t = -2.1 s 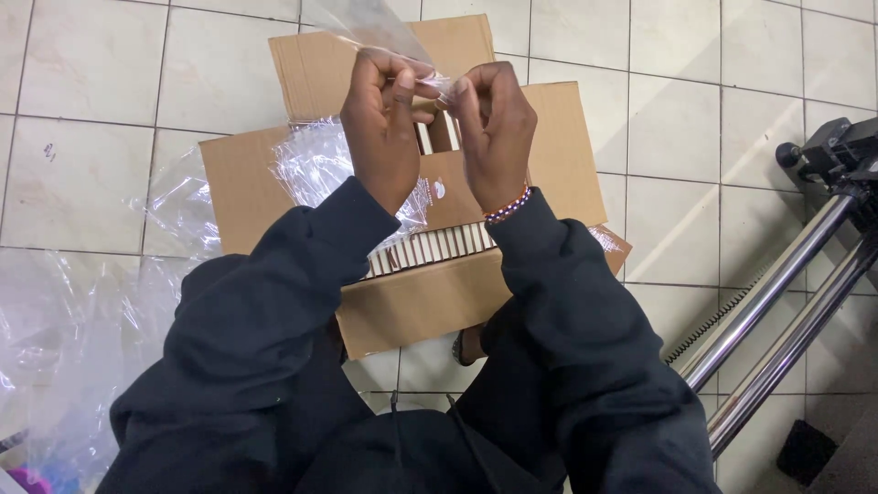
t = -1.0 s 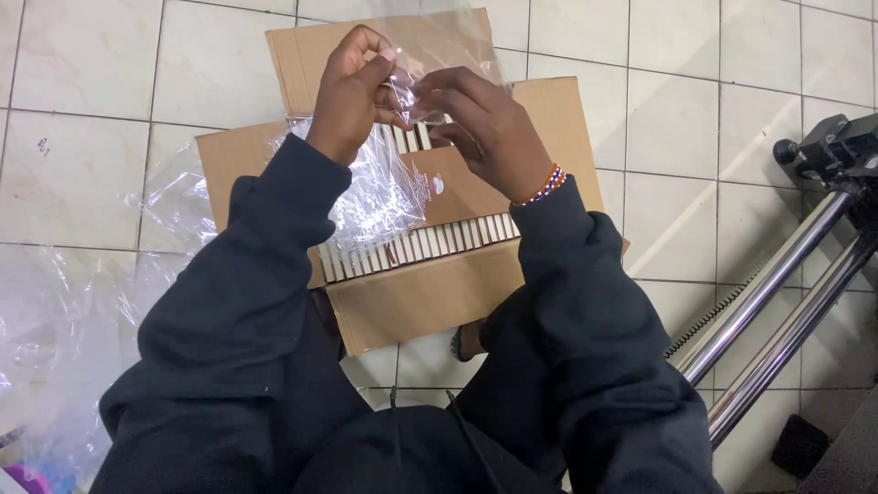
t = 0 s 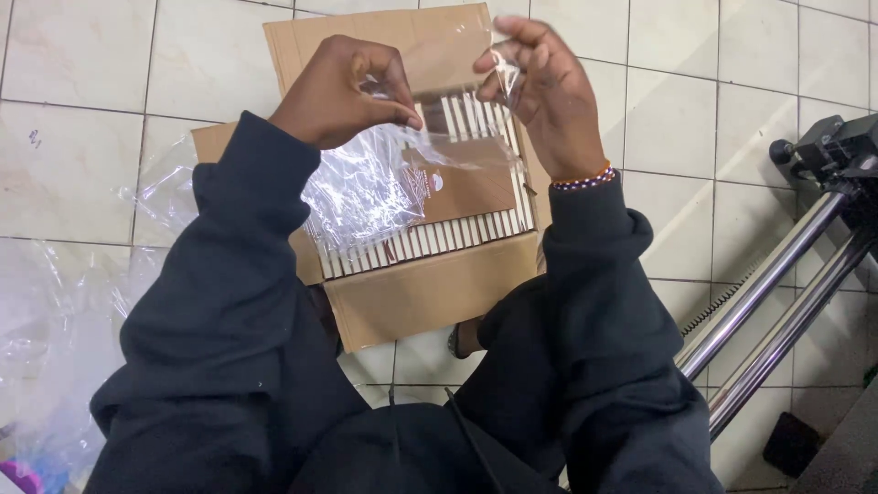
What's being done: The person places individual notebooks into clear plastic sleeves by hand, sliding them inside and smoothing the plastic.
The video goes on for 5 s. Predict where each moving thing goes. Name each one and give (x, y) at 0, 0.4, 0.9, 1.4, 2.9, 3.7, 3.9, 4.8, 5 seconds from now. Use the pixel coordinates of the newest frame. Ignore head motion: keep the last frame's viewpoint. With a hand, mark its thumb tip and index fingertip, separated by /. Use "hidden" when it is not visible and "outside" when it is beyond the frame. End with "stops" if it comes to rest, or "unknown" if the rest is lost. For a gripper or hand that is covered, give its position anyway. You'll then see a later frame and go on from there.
clear plastic sleeve: (453, 96) (449, 84) (440, 79) (395, 49) (466, 98) (483, 95) (483, 94) (490, 100) (488, 101)
brown notebook with logo: (456, 181) (456, 181) (456, 181) (456, 181) (597, 221) (521, 209) (519, 209) (518, 211) (525, 199)
left hand: (428, 123)/(409, 111) (408, 89)/(384, 80) (425, 80)/(362, 2) (375, 57)/(374, 46) (490, 162)/(485, 155) (489, 155)/(496, 150) (470, 148)/(482, 144) (484, 155)/(487, 153) (479, 156)/(489, 151)
right hand: (536, 55)/(498, 35) (515, 57)/(516, 74) (492, 82)/(486, 89) (422, 110)/(425, 97) (608, 257)/(616, 244) (555, 204)/(559, 206) (555, 209)/(555, 209) (549, 212)/(554, 221) (559, 201)/(565, 205)

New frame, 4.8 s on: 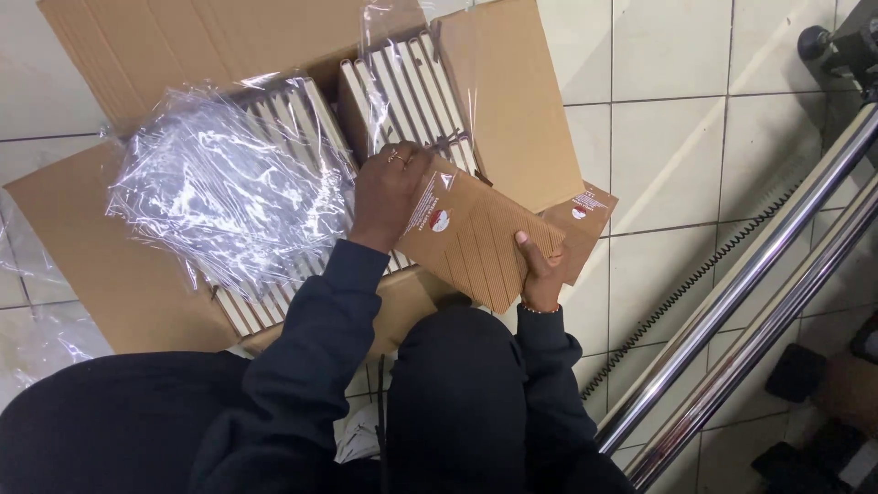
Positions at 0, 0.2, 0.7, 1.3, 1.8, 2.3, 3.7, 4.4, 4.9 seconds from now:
clear plastic sleeve: (418, 82) (417, 83) (423, 79) (436, 78) (443, 82) (454, 81) (452, 98) (402, 110) (429, 121)
brown notebook with logo: (479, 232) (485, 222) (486, 206) (477, 192) (478, 186) (478, 177) (471, 154) (437, 165) (439, 137)
left hand: (424, 162)/(428, 157) (418, 165)/(431, 153) (406, 156)/(408, 154) (401, 154)/(406, 157) (412, 162)/(416, 167) (431, 175)/(437, 173) (438, 174)/(445, 173) (459, 177)/(467, 165) (489, 217)/(497, 194)
right hand: (519, 230)/(527, 236) (529, 221)/(539, 220) (540, 216)/(534, 204) (520, 226)/(518, 213) (514, 228)/(515, 218) (510, 224)/(513, 210) (500, 228)/(521, 203) (477, 229)/(490, 201) (489, 229)/(491, 204)

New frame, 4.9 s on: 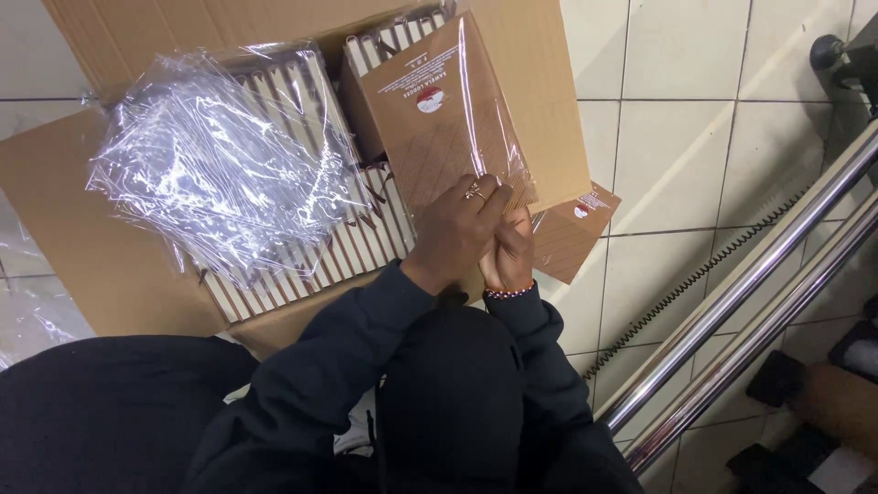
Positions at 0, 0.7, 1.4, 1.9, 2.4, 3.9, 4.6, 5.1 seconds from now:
clear plastic sleeve: (439, 110) (431, 133) (497, 106) (449, 86) (445, 102) (444, 91) (450, 101) (450, 103)
brown notebook with logo: (446, 126) (431, 130) (497, 95) (449, 79) (445, 96) (444, 88) (450, 98) (450, 100)
left hand: (497, 215)/(508, 192) (493, 208)/(489, 213) (527, 199)/(529, 187) (443, 194)/(438, 197) (419, 201)/(408, 202) (445, 173)/(446, 167) (451, 194)/(456, 193) (444, 209)/(450, 199)
right hand: (493, 226)/(496, 200) (512, 236)/(500, 217) (512, 186)/(502, 200) (458, 181)/(449, 170) (484, 192)/(485, 192) (483, 175)/(474, 171) (547, 191)/(565, 170) (497, 210)/(497, 189)

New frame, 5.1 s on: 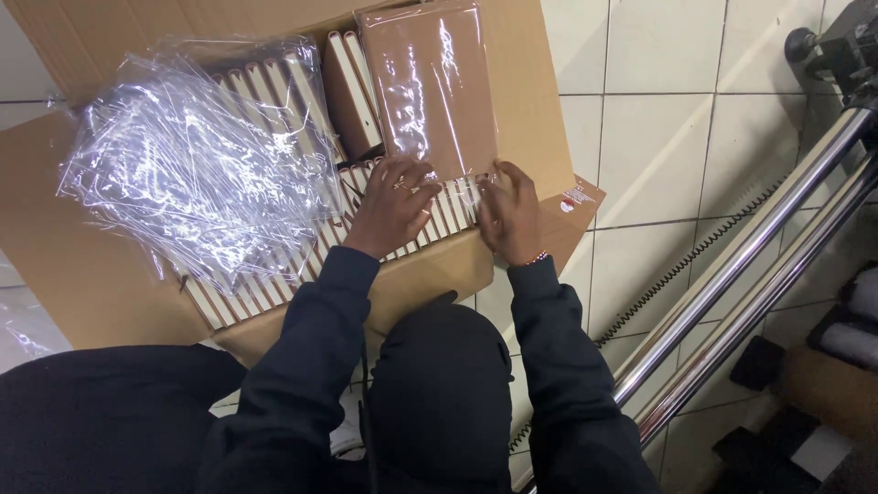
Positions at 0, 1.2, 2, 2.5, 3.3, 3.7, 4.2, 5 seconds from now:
clear plastic sleeve: (431, 93) (431, 97) (426, 96) (429, 95) (533, 146) (553, 168) (610, 251) (563, 223)
brown notebook with logo: (431, 91) (431, 97) (426, 96) (429, 95) (533, 146) (553, 168) (610, 251) (563, 223)
left hand: (428, 201)/(434, 191) (406, 174)/(394, 190) (410, 168)/(390, 150) (380, 155)/(375, 141) (453, 152)/(424, 110) (403, 146)/(413, 141) (400, 130)/(416, 127) (394, 128)/(403, 123)
right hand: (481, 201)/(480, 180) (480, 162)/(484, 166) (433, 164)/(497, 134) (508, 142)/(497, 137) (566, 212)/(574, 194) (611, 216)/(603, 203) (609, 271)/(607, 265) (521, 245)/(542, 228)

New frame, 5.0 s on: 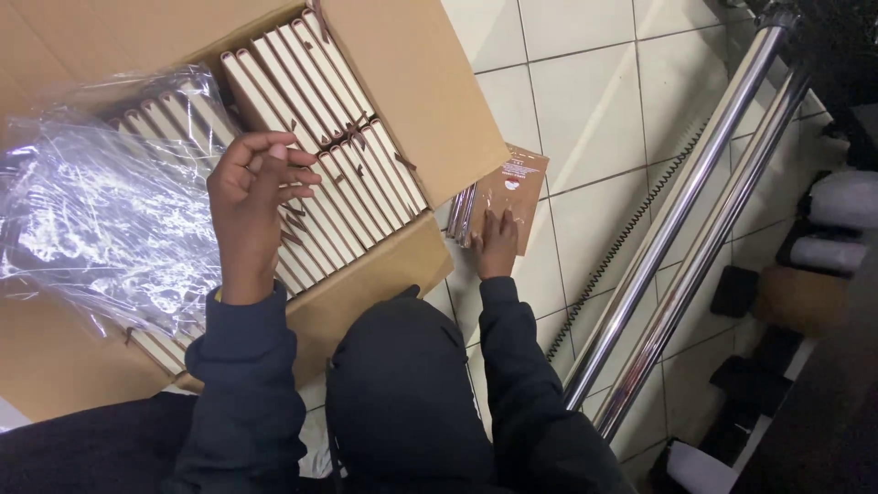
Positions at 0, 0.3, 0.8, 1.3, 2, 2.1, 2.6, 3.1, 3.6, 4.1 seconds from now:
clear plastic sleeve: (508, 199) (506, 205) (493, 236) stops
brown notebook with logo: (508, 199) (506, 205) (493, 236) stops
clear plastic sleeve: hidden hidden hidden (186, 208) (259, 235) (283, 240) (248, 274) (204, 275) (134, 228) (284, 280)
pile of clear plastic sleeves: (103, 220) (103, 220) (133, 223) (137, 216) (55, 250) stops
left hand: (277, 146)/(289, 138) (85, 227)/(50, 219) (118, 257)/(52, 308) (118, 258)/(46, 281) (162, 261)/(169, 232) (177, 260)/(183, 241) (217, 275)/(223, 263) (195, 275)/(201, 276) (230, 277)/(241, 278) (240, 278)/(254, 276)
right hand: (473, 229)/(490, 208) (491, 214)/(501, 200) (366, 240)/(358, 216) (270, 223)/(281, 235) (370, 245)/(362, 246) (368, 255)/(362, 244) (259, 257)/(259, 238) (217, 322)/(221, 280) (288, 220)/(295, 232) (315, 277)/(297, 226)

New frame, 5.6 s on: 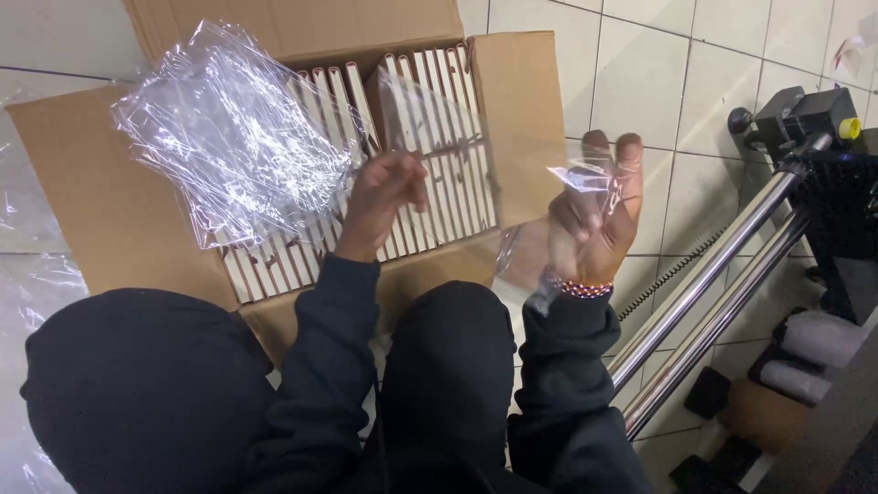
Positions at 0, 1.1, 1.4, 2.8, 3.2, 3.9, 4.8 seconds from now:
clear plastic sleeve: (480, 172) (460, 138) (477, 108) (440, 97) (450, 99) (202, 105) (211, 103)
left hand: (408, 166)/(425, 175) (336, 132)/(346, 140) (441, 175)/(404, 122) (402, 157)/(417, 131) (380, 150)/(418, 138) (189, 148)/(195, 120) (203, 141)/(214, 123)
right hand: (618, 183)/(636, 154) (588, 181)/(593, 178) (539, 199)/(524, 174) (445, 201)/(417, 175) (442, 204)/(418, 183) (455, 142)/(452, 127) (386, 130)/(378, 94)

